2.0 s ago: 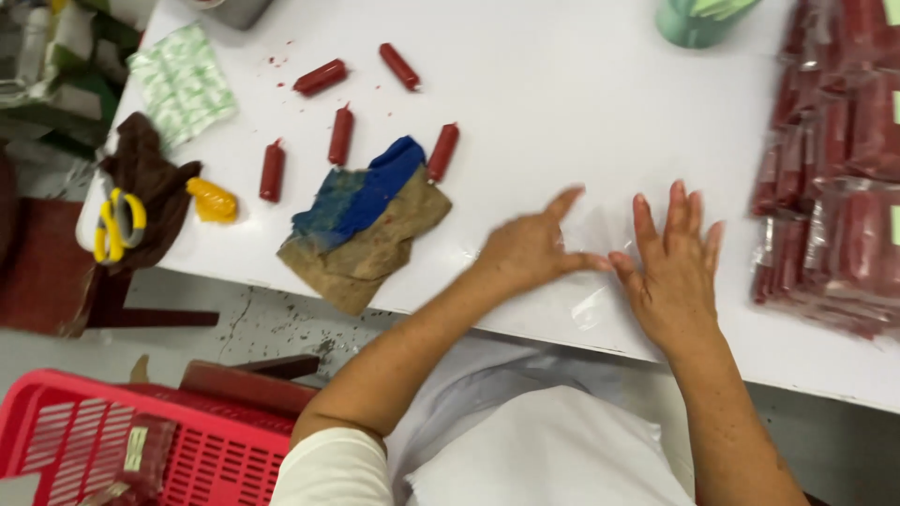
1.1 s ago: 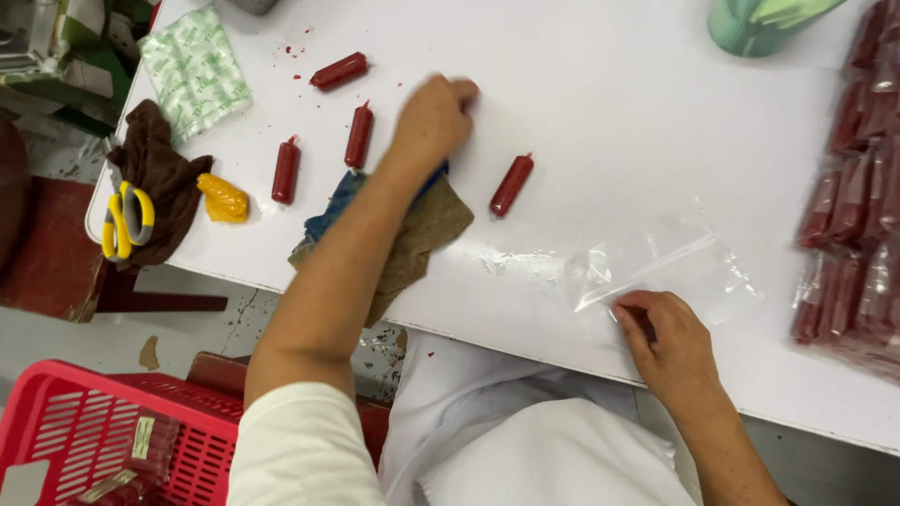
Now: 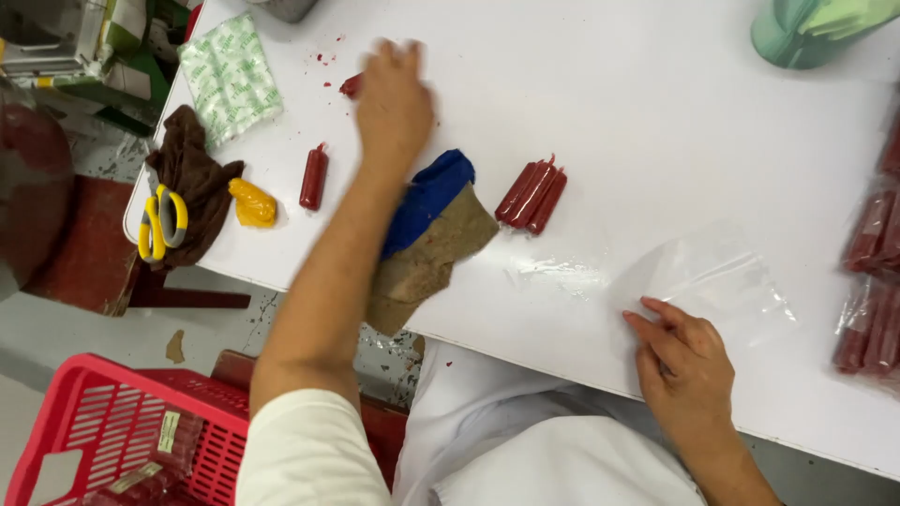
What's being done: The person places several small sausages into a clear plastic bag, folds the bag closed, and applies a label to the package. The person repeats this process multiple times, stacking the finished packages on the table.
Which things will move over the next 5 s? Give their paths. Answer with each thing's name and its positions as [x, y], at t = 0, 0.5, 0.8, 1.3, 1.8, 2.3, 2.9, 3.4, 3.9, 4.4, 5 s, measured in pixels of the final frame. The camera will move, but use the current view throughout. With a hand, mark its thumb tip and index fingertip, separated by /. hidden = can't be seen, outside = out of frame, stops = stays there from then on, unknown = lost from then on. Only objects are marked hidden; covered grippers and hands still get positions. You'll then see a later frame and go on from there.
small red sausage: [532, 195] [532, 195] [541, 266] [556, 382] hidden hidden hidden hidden hidden hidden hidden
small red sausage: [547, 201] [547, 201] [560, 256] [586, 370] hidden hidden hidden hidden hidden hidden hidden
small red sausage: [354, 86] [439, 116] [553, 174] [589, 322] hidden hidden hidden hidden hidden hidden hidden
small red sausage: [314, 179] [314, 179] [314, 179] [314, 179] [314, 179] [314, 179] [314, 179] [314, 179] [314, 179] [345, 206] [644, 304]
clear plastic bag: [703, 292] [703, 295] [695, 297] [703, 295] [734, 322] [694, 308] [662, 315] [636, 304] [617, 300] [621, 302] [644, 299]
left hand: [423, 91]/[417, 59] [448, 130]/[448, 79] [561, 203]/[569, 179] [580, 373]/[601, 312] [618, 403]/[634, 337] [644, 368]/[623, 305] [631, 344]/[642, 277] [643, 348]/[649, 317] [517, 291]/[524, 278] [360, 221]/[353, 197] [610, 334]/[639, 305]
right hand: [649, 339]/[628, 323] [651, 343]/[627, 323] [643, 343]/[624, 317] [671, 363]/[653, 311] [660, 400]/[636, 333] [629, 375]/[615, 331] [607, 391]/[582, 359] [715, 314]/[712, 290] [693, 322]/[693, 289] [701, 321]/[708, 272] [725, 321]/[742, 269]

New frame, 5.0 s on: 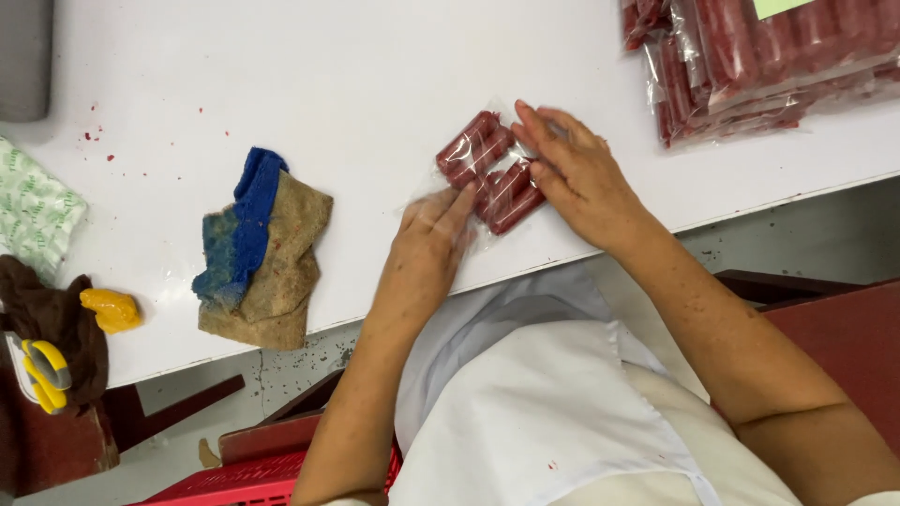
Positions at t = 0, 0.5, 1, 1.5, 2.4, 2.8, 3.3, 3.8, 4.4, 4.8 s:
small red sausage: [481, 187] [508, 123] [513, 119] [508, 133] [495, 183] [482, 184] [497, 174] stops
clear plastic bag: [481, 183] [506, 150] [507, 148] [506, 163] [468, 190] stops
light green paper label: hidden hidden hidden hidden hidden hidden hidden outside [398, 280] [399, 214]
left hand: [466, 232]/[470, 192] [497, 196]/[492, 185] [450, 219]/[440, 226] [513, 208]/[490, 151] [431, 205]/[351, 159] [446, 212]/[372, 147] [271, 254]/[201, 231] [279, 247]/[230, 226] [403, 283]/[385, 272] [389, 214]/[389, 215]
right hand: [538, 162]/[522, 106] [535, 56]/[493, 8] [470, 193]/[428, 158] [534, 232]/[523, 212] [506, 215]/[508, 140] [477, 241]/[469, 154] outside outside [414, 285]/[393, 201] [509, 244]/[505, 115]

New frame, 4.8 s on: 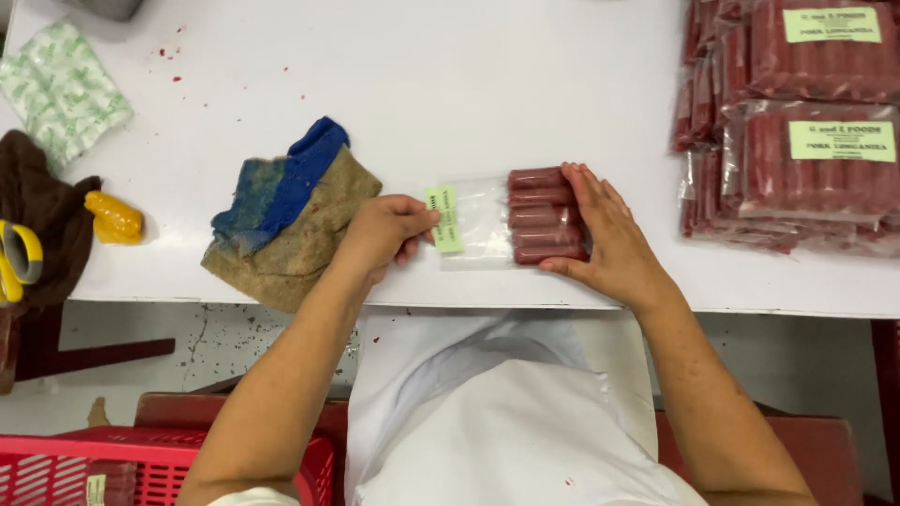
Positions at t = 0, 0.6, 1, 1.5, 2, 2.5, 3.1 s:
clear plastic bag: [513, 221] [524, 219] [529, 219] [496, 227] [537, 270] [553, 249] [540, 214]
light green paper label: [444, 219] [505, 218] [535, 215] [532, 232] hidden hidden [557, 215]
left hand: [436, 217]/[434, 218] [499, 213]/[492, 218] [520, 219]/[521, 214] [459, 259]/[453, 253] [523, 307]/[514, 232] [573, 306]/[558, 246] [529, 230]/[494, 169]
right hand: [539, 275]/[574, 166] [543, 271]/[566, 167] [542, 265]/[548, 188] [478, 183]/[473, 181] [620, 252]/[602, 244] [608, 236]/[637, 162] [593, 227]/[650, 156]

